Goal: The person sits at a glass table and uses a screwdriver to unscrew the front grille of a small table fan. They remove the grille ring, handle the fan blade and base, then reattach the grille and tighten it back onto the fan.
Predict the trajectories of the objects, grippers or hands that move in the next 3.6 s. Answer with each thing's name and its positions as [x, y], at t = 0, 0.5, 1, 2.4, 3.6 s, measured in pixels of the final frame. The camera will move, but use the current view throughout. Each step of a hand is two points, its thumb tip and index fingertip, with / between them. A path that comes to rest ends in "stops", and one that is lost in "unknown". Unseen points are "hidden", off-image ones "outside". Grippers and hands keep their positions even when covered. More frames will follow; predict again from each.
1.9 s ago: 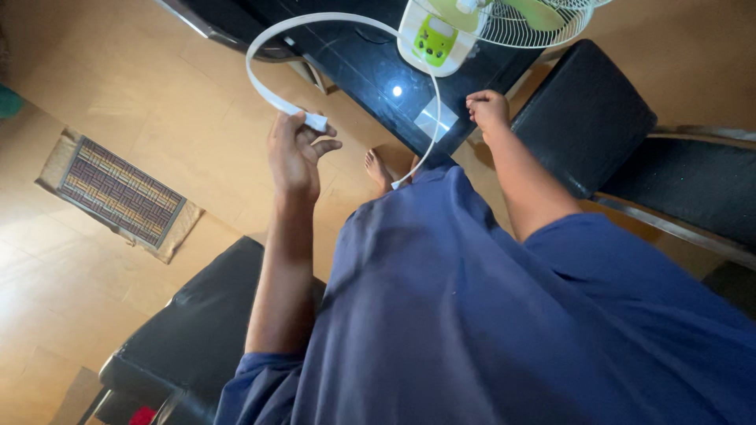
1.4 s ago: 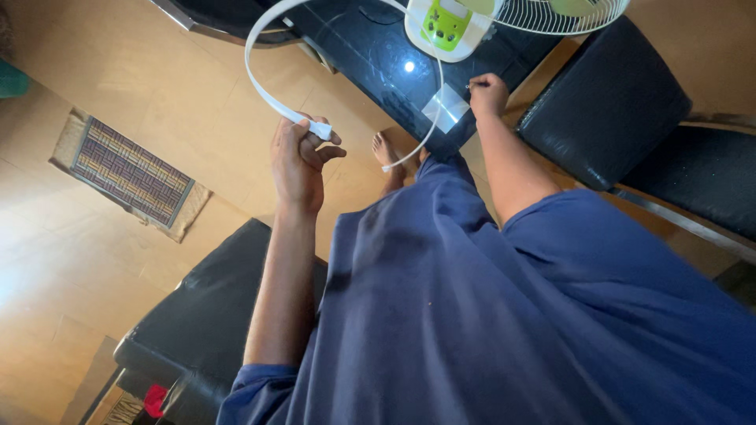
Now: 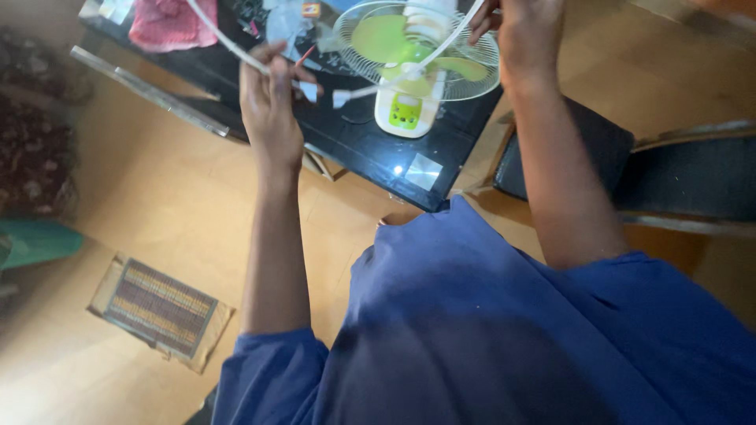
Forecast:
white plastic grille ring: [443, 47] [531, 12] [640, 42] [516, 86] [451, 42]
left hand: [277, 60]/[284, 45] outside [562, 41]/[547, 11] [496, 70]/[462, 73] [455, 105]/[454, 91]

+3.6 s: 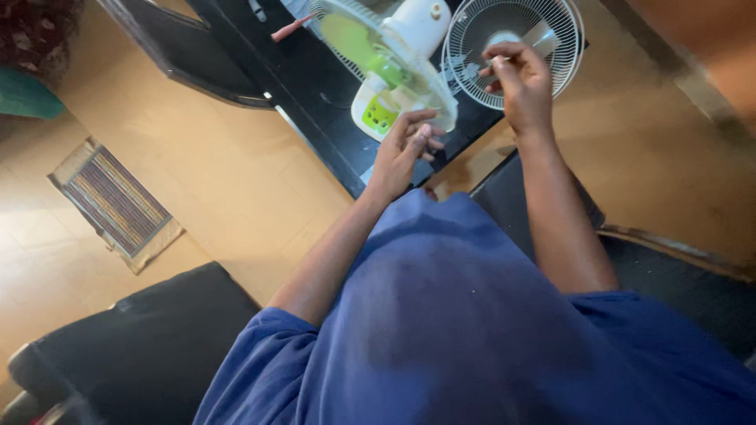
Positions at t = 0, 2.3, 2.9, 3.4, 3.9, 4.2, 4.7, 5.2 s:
white and green table fan: [392, 61] [424, 90] [428, 89] [435, 92] [434, 97] [432, 94] [424, 91] [423, 91]
left hand: [424, 130]/[432, 115] [419, 65]/[435, 44] [423, 62]/[460, 46] [436, 74]/[464, 47] outside [360, 24]/[355, 41] [365, 77]/[374, 54] [362, 85]/[372, 66]
right hand: [497, 58]/[491, 50] [411, 87]/[411, 95] [422, 88]/[410, 96] [422, 90]/[417, 102] [454, 131]/[464, 137] [461, 131]/[493, 134] [451, 115]/[495, 107] [443, 122]/[492, 108]

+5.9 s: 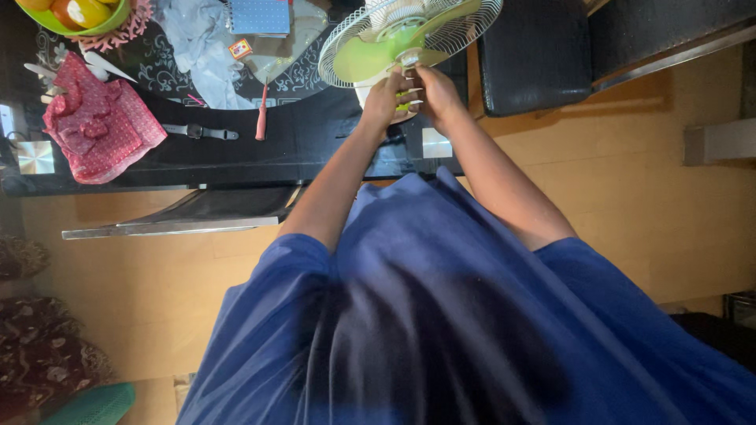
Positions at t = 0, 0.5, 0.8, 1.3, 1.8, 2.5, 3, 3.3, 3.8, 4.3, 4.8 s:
white and green table fan: [405, 42] [404, 38] [405, 38] [405, 39] [405, 33] [402, 39] [396, 29] [393, 17] [391, 14] [394, 6] [399, 9]
left hand: [402, 57]/[415, 71] [394, 31]/[418, 59] [402, 31]/[419, 65] [409, 31]/[416, 46] [407, 27]/[414, 51] [325, 47]/[296, 37] outside outside outside outside outside
right hand: [412, 53]/[396, 62] [410, 41]/[387, 58] [412, 41]/[386, 62] [409, 50]/[392, 64] [409, 39]/[394, 58] outside outside outside outside outside outside/[383, 20]

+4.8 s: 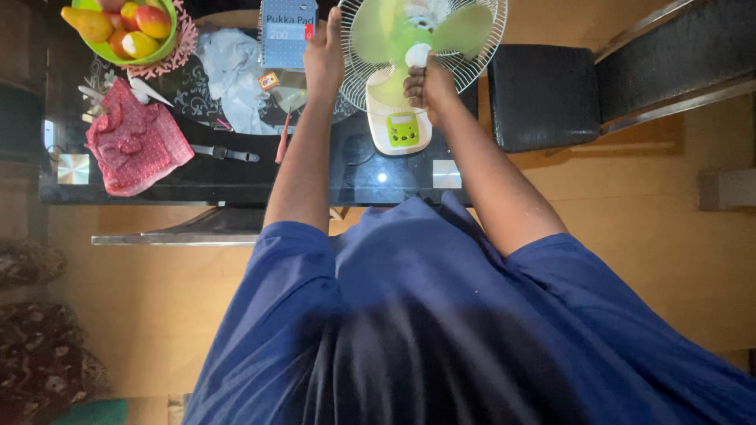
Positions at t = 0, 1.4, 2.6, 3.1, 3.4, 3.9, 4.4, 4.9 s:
white and green table fan: [416, 52] [402, 70] [347, 86] [347, 107] [337, 105] [338, 133] [333, 125] [329, 119]
left hand: outside/[341, 19] [322, 8]/[317, 24] [291, 78]/[299, 69] [290, 113]/[296, 102] [242, 77]/[246, 77] [245, 105]/[257, 111] [235, 106]/[249, 109] [213, 103]/[230, 103]
right hand: [428, 31]/[400, 61] [463, 1]/[476, 13] unknown

